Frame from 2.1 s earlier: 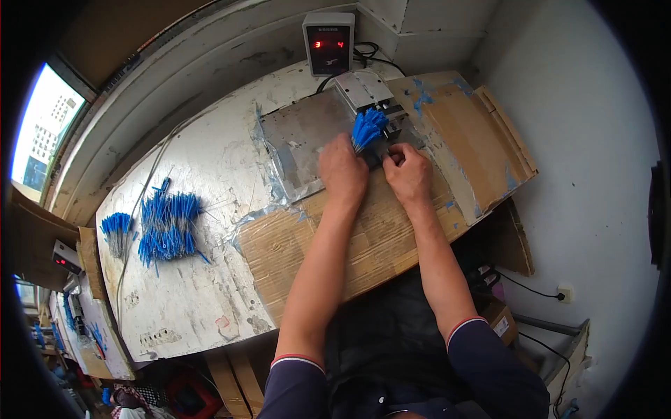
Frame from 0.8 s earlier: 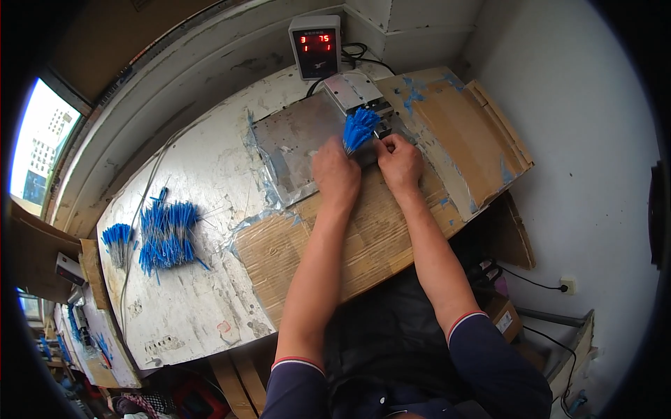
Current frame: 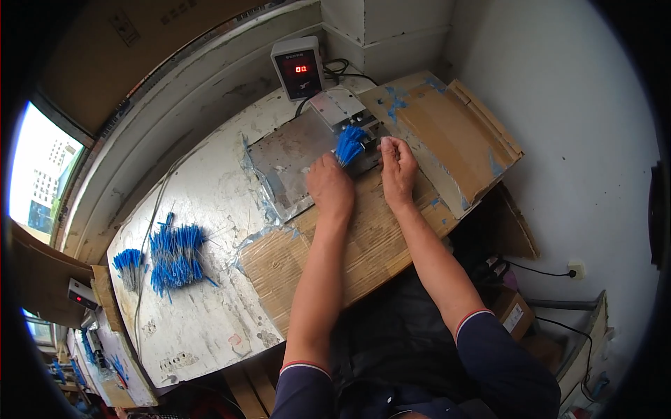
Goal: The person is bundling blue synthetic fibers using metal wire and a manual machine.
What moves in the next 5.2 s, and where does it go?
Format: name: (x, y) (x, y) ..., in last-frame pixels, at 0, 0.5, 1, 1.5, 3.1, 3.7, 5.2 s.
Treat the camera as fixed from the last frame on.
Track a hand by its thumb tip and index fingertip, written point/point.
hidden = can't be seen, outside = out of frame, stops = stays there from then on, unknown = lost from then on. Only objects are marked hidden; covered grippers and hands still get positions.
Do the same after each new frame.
bundle of blue wire-stem brushes: (348, 149) (342, 170) (336, 202) (329, 202) (311, 187) (320, 186) (320, 186)
left hand: (334, 169)/(334, 160) (354, 179)/(352, 176) (353, 186)/(346, 178) (346, 186)/(339, 175) (298, 189)/(306, 178) (289, 187)/(295, 179) (297, 188)/(304, 184)
right hand: (384, 140)/(382, 142) (345, 133)/(339, 140) (305, 182)/(313, 169) (293, 195)/(318, 189) (316, 217)/(312, 211) (319, 210)/(315, 208) (321, 203)/(312, 199)

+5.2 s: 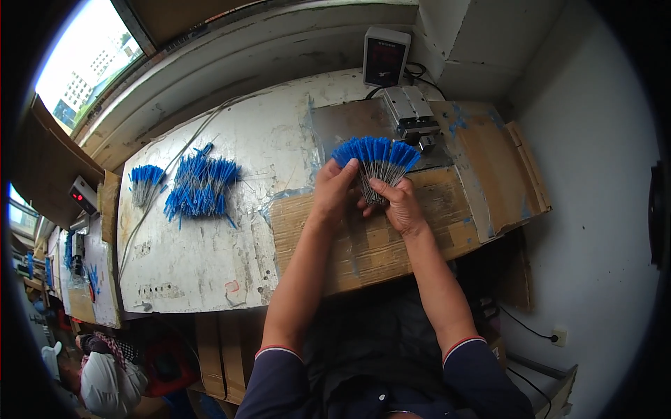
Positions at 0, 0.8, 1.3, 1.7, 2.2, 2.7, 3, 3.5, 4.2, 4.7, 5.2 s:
bundle of blue wire-stem brushes: (376, 167) (374, 167) (372, 169) (370, 168) (369, 168) (370, 168) (367, 167) (366, 168) (365, 168) (361, 165) (363, 178)
left hand: (355, 159)/(361, 159) (355, 161)/(360, 157) (360, 163)/(362, 156) (368, 167)/(365, 162) (371, 171)/(365, 163) (366, 167)/(362, 161) (371, 172)/(365, 162) (374, 176)/(367, 166) (377, 178)/(371, 164) (371, 172)/(367, 162) (377, 191)/(378, 170)
right hand: (373, 181)/(365, 175) (372, 181)/(363, 171) (373, 181)/(365, 171) (367, 184)/(360, 177) (368, 183)/(359, 179) (376, 177)/(364, 171) (367, 184)/(358, 178) (366, 186)/(357, 179) (365, 187)/(358, 177) (373, 183)/(360, 176) (368, 195)/(362, 181)

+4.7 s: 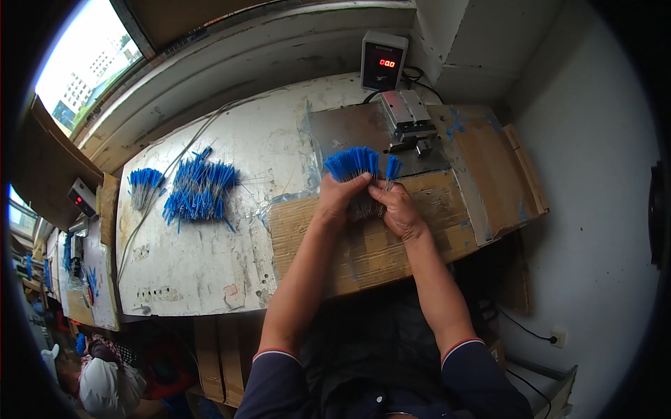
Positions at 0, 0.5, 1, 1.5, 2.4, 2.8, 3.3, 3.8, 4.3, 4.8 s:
bundle of blue wire-stem brushes: (359, 170) (361, 182) (364, 193) (348, 176) (375, 194) (374, 203) (292, 246) (159, 306) (150, 313) (117, 321)
left hand: (369, 176)/(365, 167) (375, 195)/(376, 174) (383, 210)/(387, 176) (369, 179)/(368, 164) (362, 201)/(360, 190) (367, 218)/(357, 209) (275, 267)/(268, 264) (143, 325)/(137, 328) (150, 335)/(147, 335) (129, 328)/(126, 332)
right hand: (371, 187)/(358, 180) (366, 199)/(360, 185) (363, 200)/(356, 188) (380, 187)/(374, 171) (367, 196)/(380, 172) (388, 179)/(382, 170) (377, 188)/(363, 177) (343, 206)/(343, 198) (351, 204)/(349, 198) (361, 200)/(358, 197)

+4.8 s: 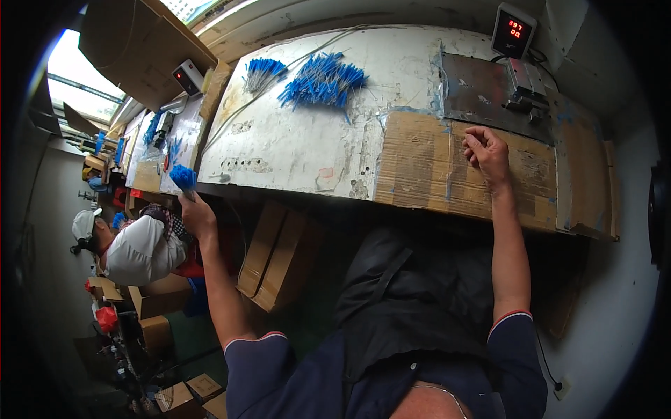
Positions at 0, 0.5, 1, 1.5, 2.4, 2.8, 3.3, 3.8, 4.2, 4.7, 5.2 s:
bundle of blue wire-stem brushes: (186, 183) (247, 183) (363, 205) (375, 203) (170, 195) (226, 187) (227, 190) (355, 210) (362, 209) (361, 215) (360, 214)
left hand: (195, 192)/(190, 196) (266, 195)/(269, 203) (368, 226)/(375, 241) (383, 232)/(378, 229) (193, 199)/(190, 204) (219, 204)/(214, 209) (240, 206)/(237, 208) (367, 231)/(379, 241) (368, 226)/(381, 231) (362, 228)/(386, 227) (360, 231)/(381, 235)
right hand: (468, 136)/(465, 133) (463, 136)/(460, 136) (364, 200)/(344, 177) (358, 203)/(361, 182) (392, 164)/(391, 162) (387, 169)/(384, 168) (388, 169)/(386, 167) (354, 220)/(347, 213) (366, 216)/(356, 209) (373, 220)/(353, 215) (370, 229)/(352, 219)

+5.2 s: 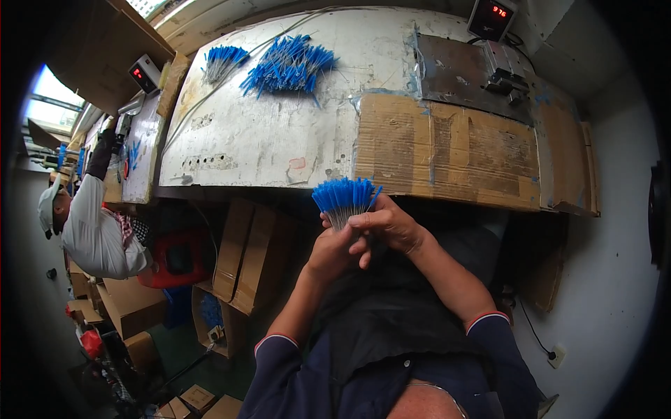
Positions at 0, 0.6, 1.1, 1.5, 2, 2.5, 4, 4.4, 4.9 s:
bundle of blue wire-stem brushes: (344, 204) (343, 194) (332, 174) (235, 119) (184, 85) (209, 70) hidden hidden hidden
left hand: (344, 222)/(367, 225) (348, 226)/(354, 220) (336, 203)/(313, 185) (244, 138)/(242, 135) (189, 90)/(192, 100) (207, 74)/(205, 83) (319, 73)/(305, 61) (315, 75)/(301, 65) (305, 77)/(293, 59)
right hand: (356, 220)/(335, 210) (331, 210)/(329, 200) (315, 180)/(314, 175) (311, 156)/(315, 141) (321, 149)/(318, 141) (317, 150)/(316, 143) (363, 78)/(364, 78) (357, 83)/(358, 84) (357, 83)/(356, 85)

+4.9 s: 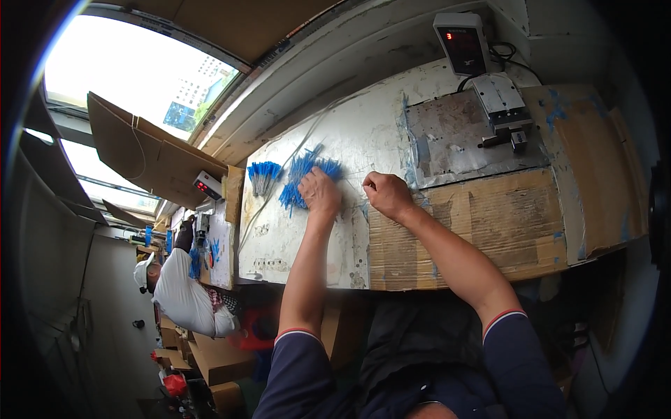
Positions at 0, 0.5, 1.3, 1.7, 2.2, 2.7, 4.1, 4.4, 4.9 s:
loose bunch of blue wire-stem brushes: hidden hidden hidden (311, 179) (306, 175) (304, 177) (273, 226) (279, 230) (331, 204)
left hand: (331, 183)/(315, 169) (325, 184)/(311, 172) (328, 187)/(324, 181) (324, 184)/(312, 171) (318, 183)/(306, 173) (315, 182)/(312, 178) (266, 215)/(270, 210) (266, 220)/(271, 214) (340, 194)/(340, 187)

